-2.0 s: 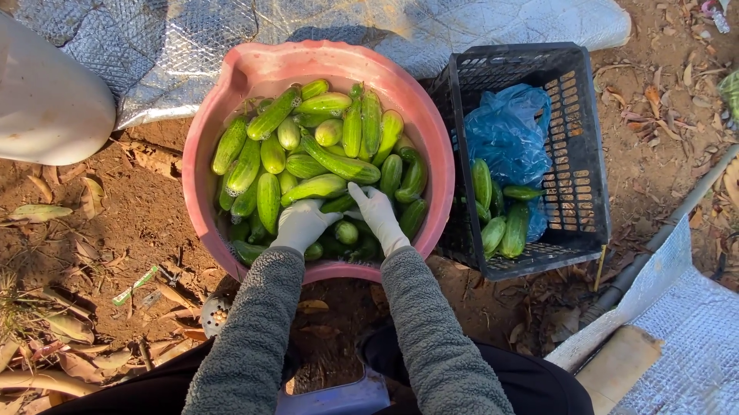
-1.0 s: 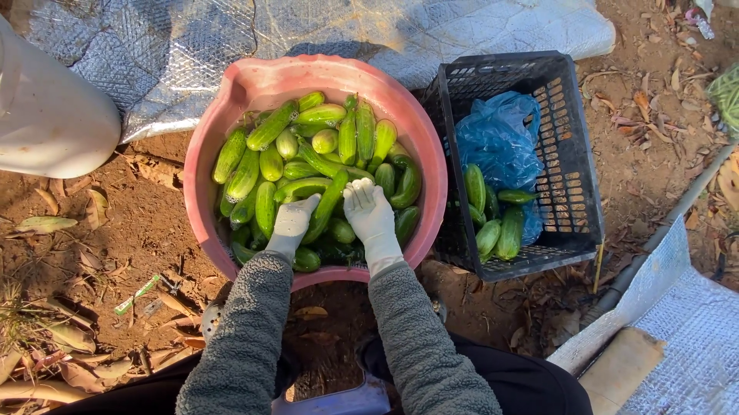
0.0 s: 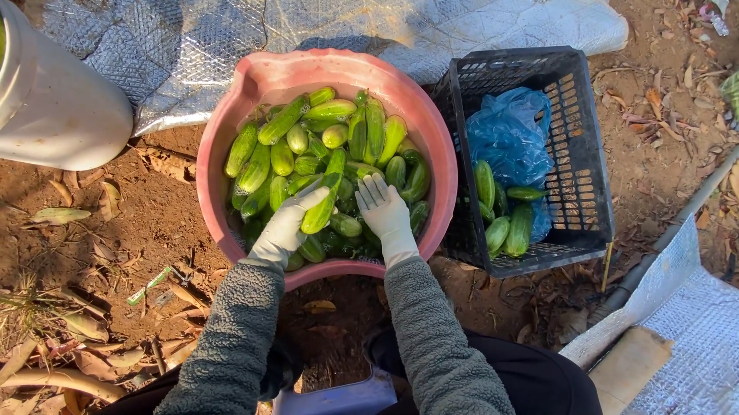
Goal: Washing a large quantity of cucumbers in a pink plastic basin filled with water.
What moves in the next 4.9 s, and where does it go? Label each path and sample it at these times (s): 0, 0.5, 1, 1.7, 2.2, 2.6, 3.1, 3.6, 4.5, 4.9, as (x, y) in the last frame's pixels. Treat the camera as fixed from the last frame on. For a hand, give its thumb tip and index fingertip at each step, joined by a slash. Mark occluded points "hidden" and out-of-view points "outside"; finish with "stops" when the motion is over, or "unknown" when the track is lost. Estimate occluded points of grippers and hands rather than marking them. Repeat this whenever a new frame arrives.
long green cucumber: (324, 193) (311, 191) (344, 209) (347, 213) (343, 211) (342, 201) (331, 199) (333, 195) (333, 198) (340, 205)
left hand: (332, 186)/(328, 179) (305, 185)/(313, 181) (353, 202)/(355, 179) (327, 202)/(326, 197) (327, 199)/(322, 199) (319, 194)/(320, 188) (324, 195)/(320, 191) (322, 194)/(316, 191) (317, 196)/(314, 194) (327, 198)/(331, 197)
right hand: (390, 185)/(375, 175) (387, 191)/(380, 184) (350, 165)/(373, 145) (377, 193)/(379, 196) (368, 195)/(378, 202) (373, 184)/(375, 172) (380, 187)/(370, 183) (389, 190)/(378, 186) (394, 187)/(384, 180) (353, 172)/(370, 149)

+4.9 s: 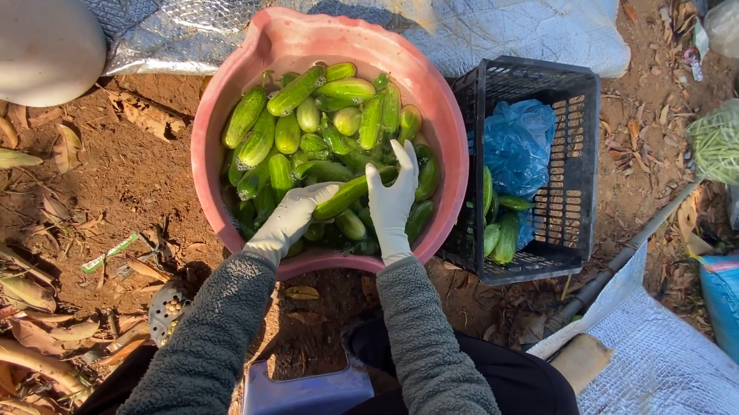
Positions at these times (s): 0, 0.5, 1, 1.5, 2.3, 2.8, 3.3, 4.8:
long green cucumber: (350, 194) (342, 198) (336, 203) (340, 203) (345, 207) (343, 209) (357, 166) (335, 181)
left hand: (337, 184)/(338, 183) (342, 200)/(328, 183) (335, 210)/(323, 182) (335, 212)/(326, 187) (337, 191)/(327, 190) (350, 200)/(332, 191) (330, 144)/(323, 132) (333, 187)/(322, 181)
right hand: (371, 163)/(392, 141) (363, 188)/(369, 186) (351, 191)/(365, 192) (345, 211)/(364, 198) (353, 208)/(362, 193) (356, 192)/(363, 192) (378, 171)/(382, 158) (374, 170)/(360, 175)

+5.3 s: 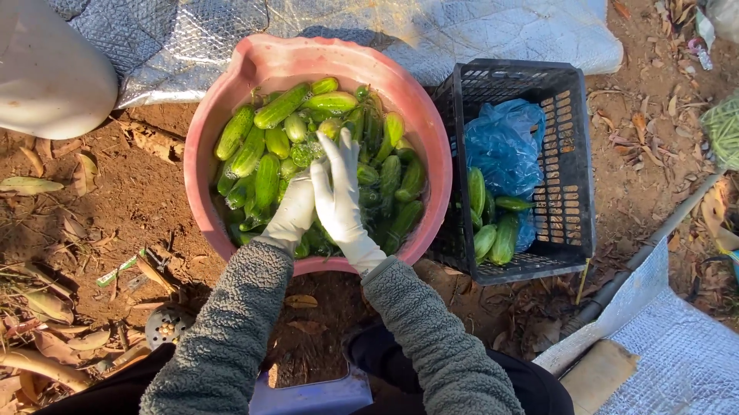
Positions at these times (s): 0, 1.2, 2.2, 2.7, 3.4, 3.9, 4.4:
long green cucumber: hidden (330, 203) (351, 208) (320, 181) (319, 180) (350, 222) (323, 186)
left hand: (338, 147)/(337, 147) (328, 211)/(312, 192) (350, 189)/(345, 189) (324, 176)/(321, 175) (317, 206)/(317, 175) (361, 205)/(355, 185) (314, 175)/(321, 176)
right hand: (318, 162)/(324, 133) (345, 185)/(362, 190) (368, 153)/(397, 139) (384, 188)/(369, 177) (357, 179)/(344, 171) (351, 162)/(389, 146) (385, 182)/(366, 175)

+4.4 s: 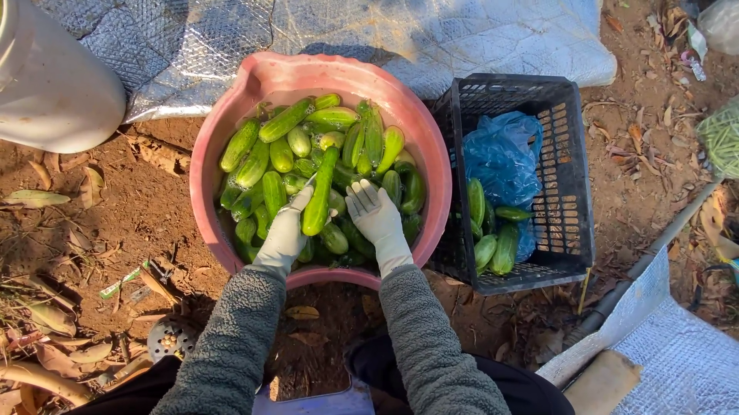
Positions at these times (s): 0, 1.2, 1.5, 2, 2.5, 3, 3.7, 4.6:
long green cucumber: (320, 193) (336, 217) (341, 224) (325, 205) (319, 196) (322, 197) (333, 232) (310, 199)
left hand: (310, 182)/(317, 183) (317, 190)/(318, 164) (353, 217)/(360, 200) (335, 198)/(335, 190) (320, 187)/(321, 184) (337, 195)/(330, 181) (330, 210)/(334, 193) (304, 187)/(306, 177)
right hand: (381, 188)/(363, 182) (305, 178)/(298, 153) (348, 173)/(382, 148) (380, 187)/(364, 177) (375, 195)/(364, 188) (376, 202)/(365, 192) (336, 176)/(372, 155) (378, 201)/(368, 195)

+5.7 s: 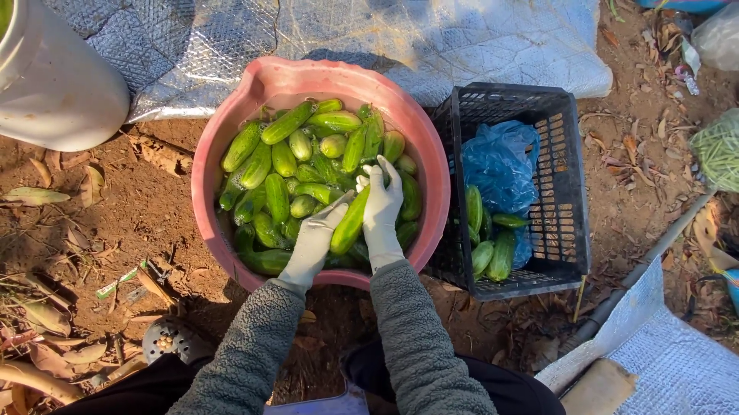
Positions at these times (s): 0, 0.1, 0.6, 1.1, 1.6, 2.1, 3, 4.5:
long green cucumber: (351, 220) (359, 210) (319, 155) (324, 192) (355, 186) (319, 195) hidden (304, 215)
left hand: (335, 207)/(340, 192) (327, 203)/(337, 189) (342, 170)/(329, 162) (333, 181)/(325, 186) (360, 198)/(352, 174) (326, 192)/(335, 187) (346, 191)/(338, 172) (307, 198)/(296, 189)
right hand: (375, 168)/(383, 157) (396, 171)/(392, 164) (351, 190)/(358, 186) (380, 210)/(372, 205) (349, 173)/(374, 150) (392, 197)/(383, 186) (338, 179)/(331, 158) (343, 203)/(330, 203)

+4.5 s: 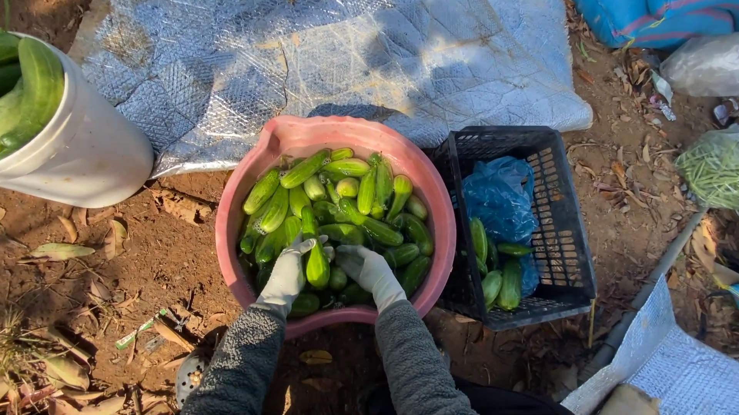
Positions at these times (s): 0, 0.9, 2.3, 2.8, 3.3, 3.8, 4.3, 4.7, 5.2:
long green cucumber: (316, 259) (341, 269) (332, 250) (344, 256) (341, 253) (338, 224) (339, 231) (338, 234) (317, 225)
left hand: (319, 243)/(307, 234) (350, 247)/(349, 228) (323, 250)/(309, 230) (339, 267)/(321, 250) (341, 265)/(325, 248) (340, 226)/(332, 226) (346, 233)/(341, 234) (341, 233)/(335, 231) (317, 225)/(315, 228)
right hand: (350, 245)/(338, 245) (343, 218)/(364, 199) (354, 245)/(359, 249) (358, 252)/(361, 249) (360, 247)/(363, 246) (373, 238)/(360, 232) (372, 247)/(363, 239) (385, 238)/(373, 229) (373, 239)/(364, 233)

